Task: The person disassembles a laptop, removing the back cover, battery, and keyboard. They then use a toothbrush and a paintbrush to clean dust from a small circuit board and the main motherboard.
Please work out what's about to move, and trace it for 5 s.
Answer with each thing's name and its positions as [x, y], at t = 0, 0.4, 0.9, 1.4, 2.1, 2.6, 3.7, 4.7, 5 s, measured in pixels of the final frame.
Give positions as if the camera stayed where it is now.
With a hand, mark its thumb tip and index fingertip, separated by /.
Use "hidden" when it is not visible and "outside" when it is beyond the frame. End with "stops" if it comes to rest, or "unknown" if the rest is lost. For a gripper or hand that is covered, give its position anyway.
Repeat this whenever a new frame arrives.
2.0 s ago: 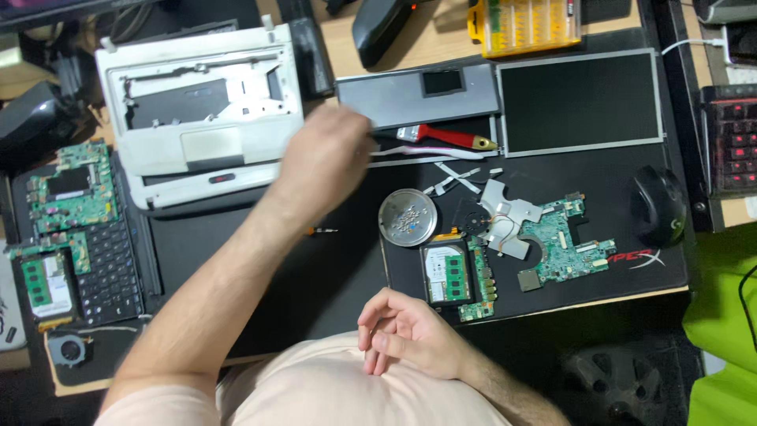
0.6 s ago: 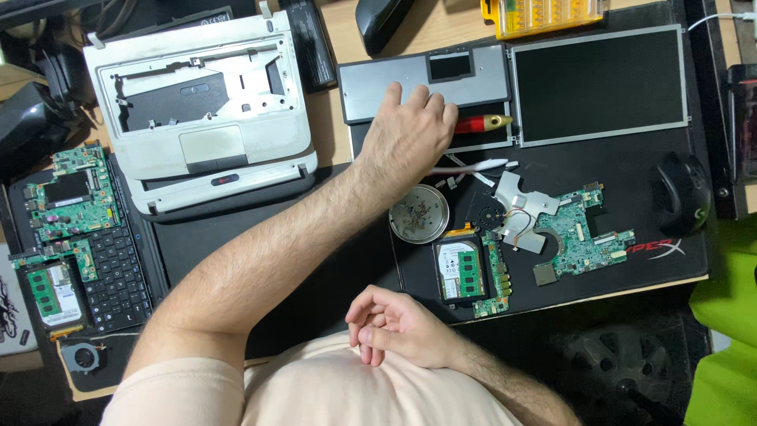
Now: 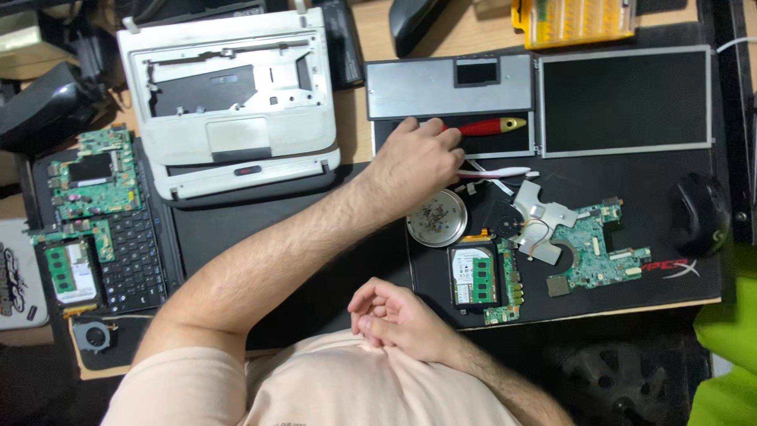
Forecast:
pink and white toothbrush: [475, 174] [467, 147] [465, 177] [465, 177] [465, 177] [465, 177] [465, 177] [318, 274] [318, 279]
red-handled paintbrush: [471, 129] [471, 129] [471, 129] [471, 129] [471, 129] [471, 129] [471, 129] [471, 129] [449, 130]
green motherboard with black patch: [95, 173] [95, 173] [95, 173] [95, 173] [98, 178] [93, 176] [307, 303] [275, 316] [286, 313]
left hand: [455, 185]/[452, 159] [433, 138]/[446, 135] [340, 294]/[330, 290] [152, 308]/[143, 326] [88, 209]/[28, 188] [43, 195]/[32, 170] [325, 333]/[283, 281] [306, 337]/[253, 287] [312, 331]/[260, 287]
right hand: [357, 321]/[356, 314] [355, 312]/[351, 302] [349, 299]/[354, 305] [261, 294]/[252, 284] [110, 278]/[109, 223] [118, 272]/[122, 227] [316, 335]/[308, 285] [333, 272]/[341, 267] [459, 157]/[442, 117]

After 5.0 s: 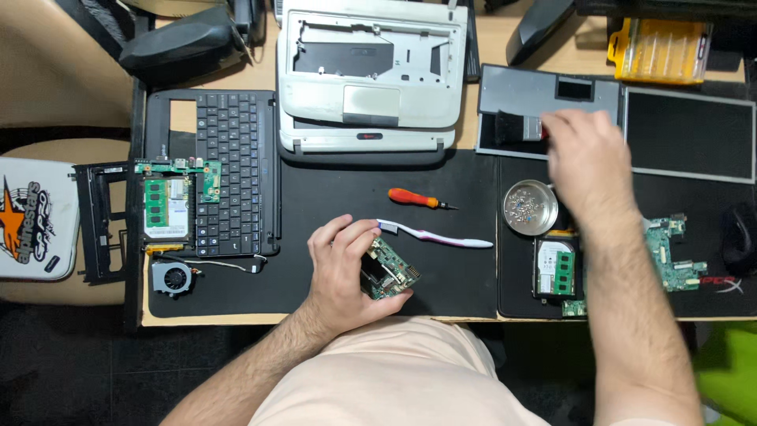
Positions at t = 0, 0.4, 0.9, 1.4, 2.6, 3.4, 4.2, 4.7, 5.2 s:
pink and white toothbrush: [435, 237] [435, 237] [435, 237] [417, 241] [379, 244] [380, 251] [389, 239] [384, 236] [380, 240]
red-handled paintbrush: [538, 129] [544, 125] [405, 218] [394, 217] stops
green motherboard with black patch: [386, 267] [381, 271] [376, 290] [375, 287] [347, 286] stops
left hand: [410, 289]/[376, 234] [410, 291]/[372, 235] [404, 304]/[370, 252] [403, 298]/[370, 250] [386, 286]/[345, 270] [372, 283]/[344, 271] [383, 288]/[344, 272] stops
right hand: [552, 150]/[544, 112] [551, 138]/[559, 122] [421, 217]/[419, 207] [423, 238]/[427, 230] [378, 270]/[377, 262] [376, 289]/[375, 275] [391, 271]/[390, 259] [385, 261]/[386, 251] [382, 269]/[384, 256]

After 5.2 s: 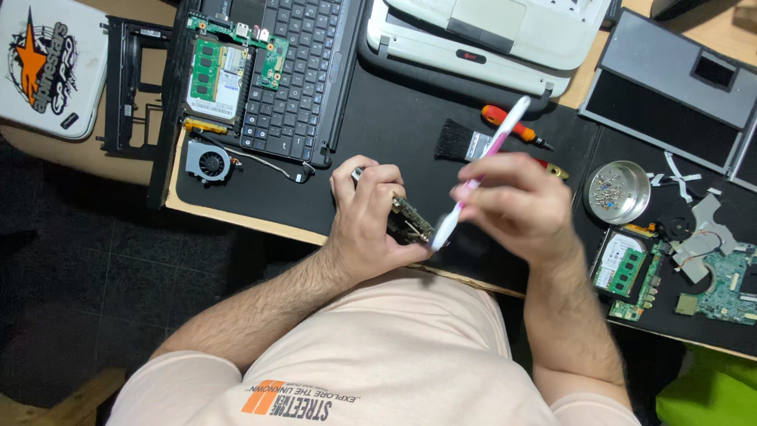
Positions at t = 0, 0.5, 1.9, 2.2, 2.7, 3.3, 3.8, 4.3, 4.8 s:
pink and white toothbrush: [479, 173] [472, 183] [486, 173] [488, 167] [486, 170] [492, 170] [498, 168] [491, 170] [491, 165]
right hand: [453, 212]/[458, 199] [443, 228]/[443, 219] [455, 223]/[457, 212] [457, 210]/[461, 197] [452, 214]/[456, 204] [461, 215]/[465, 204] [466, 212]/[471, 201] [465, 210]/[468, 199] [464, 201]/[465, 192]

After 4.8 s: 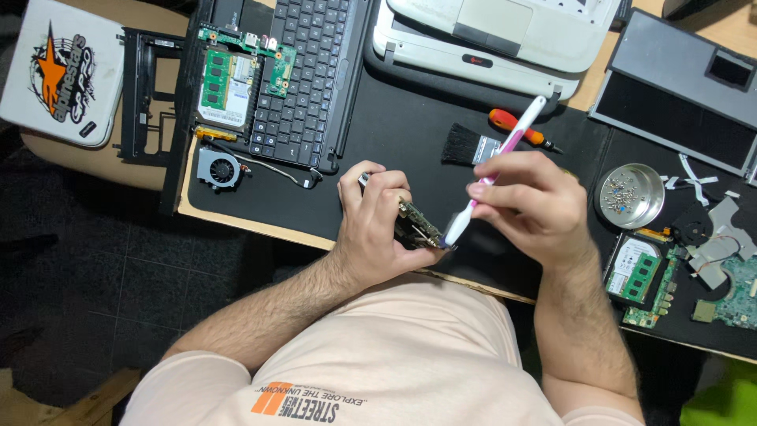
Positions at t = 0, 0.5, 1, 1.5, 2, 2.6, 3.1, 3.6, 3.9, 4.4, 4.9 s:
pink and white toothbrush: [494, 170] [495, 168] [499, 173] [515, 166] [476, 212] [487, 224] stops
red-handled paintbrush: [492, 151] [492, 151] [492, 151] [492, 151] [492, 151] [553, 181] [561, 192] [524, 158] [538, 161] [548, 166] [558, 162]
green motherboard with black patch: [416, 225] [416, 224] [417, 224] [419, 228] [422, 236] [422, 216] [424, 209] stops
left hand: [439, 238]/[406, 210] [446, 239]/[407, 209] [447, 241]/[407, 209] [441, 239]/[405, 209] [442, 245]/[422, 198] [445, 235]/[407, 186] [446, 235]/[410, 184] [438, 229]/[410, 184] [435, 230]/[410, 183] [436, 233]/[411, 185] [434, 232]/[411, 189]
right hand: [470, 205]/[471, 196] [469, 206]/[473, 195] [472, 212]/[476, 201] [481, 202]/[486, 194] [480, 189]/[483, 182] [563, 200]/[592, 186] [615, 181]/[642, 169] [550, 144]/[581, 142] [575, 141]/[605, 138] [590, 151]/[605, 143] [582, 149]/[602, 137]

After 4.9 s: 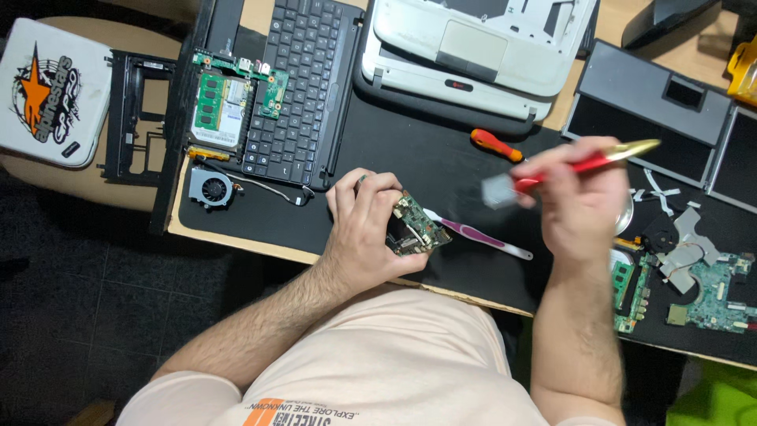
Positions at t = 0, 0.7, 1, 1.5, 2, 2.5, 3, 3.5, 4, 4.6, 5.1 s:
red-handled paintbrush: [538, 179] [521, 186] [525, 182] [534, 184] [536, 185] [544, 195] [539, 203] [524, 195] [543, 205] [522, 185] [523, 184]
right hand: [558, 166]/[575, 156] [531, 169]/[550, 161] [536, 163]/[557, 163] [547, 171]/[570, 168] [551, 172]/[574, 169] [572, 184]/[583, 174] [566, 190]/[580, 181] [533, 179]/[560, 175] [596, 206]/[581, 176] [544, 166]/[550, 164] [536, 168]/[552, 168]

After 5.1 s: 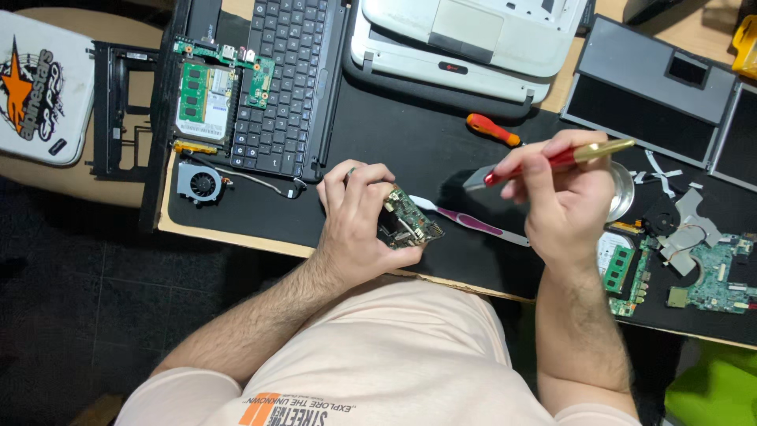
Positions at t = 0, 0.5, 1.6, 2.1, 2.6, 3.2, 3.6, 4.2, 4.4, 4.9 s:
pink and white toothbrush: [471, 221] [471, 221] [493, 209] [499, 244] [495, 259] [496, 256] [502, 239] [503, 238] [502, 228] [512, 232]
red-handled paintbrush: [520, 169] [489, 180] [470, 179] stops
green motherboard with black patch: [408, 219] [397, 222] [413, 230] [412, 235] [400, 230] [401, 232] [412, 226] [415, 224] [421, 232] [413, 210]
left hand: [421, 238]/[394, 195] [422, 237]/[393, 193] [426, 247]/[420, 190] [436, 252]/[423, 199] [439, 249]/[404, 203] [438, 247]/[405, 201] [442, 244]/[411, 178] [437, 246]/[412, 175] [435, 255]/[432, 190] [400, 234]/[333, 138]
right hand: [534, 152]/[550, 152] [517, 194]/[524, 194] [483, 219]/[477, 211] [444, 259]/[447, 248] [427, 257]/[436, 249] [432, 255]/[439, 248] [447, 242]/[462, 231] [448, 241]/[468, 239] [451, 234]/[444, 205] [464, 219]/[463, 215]

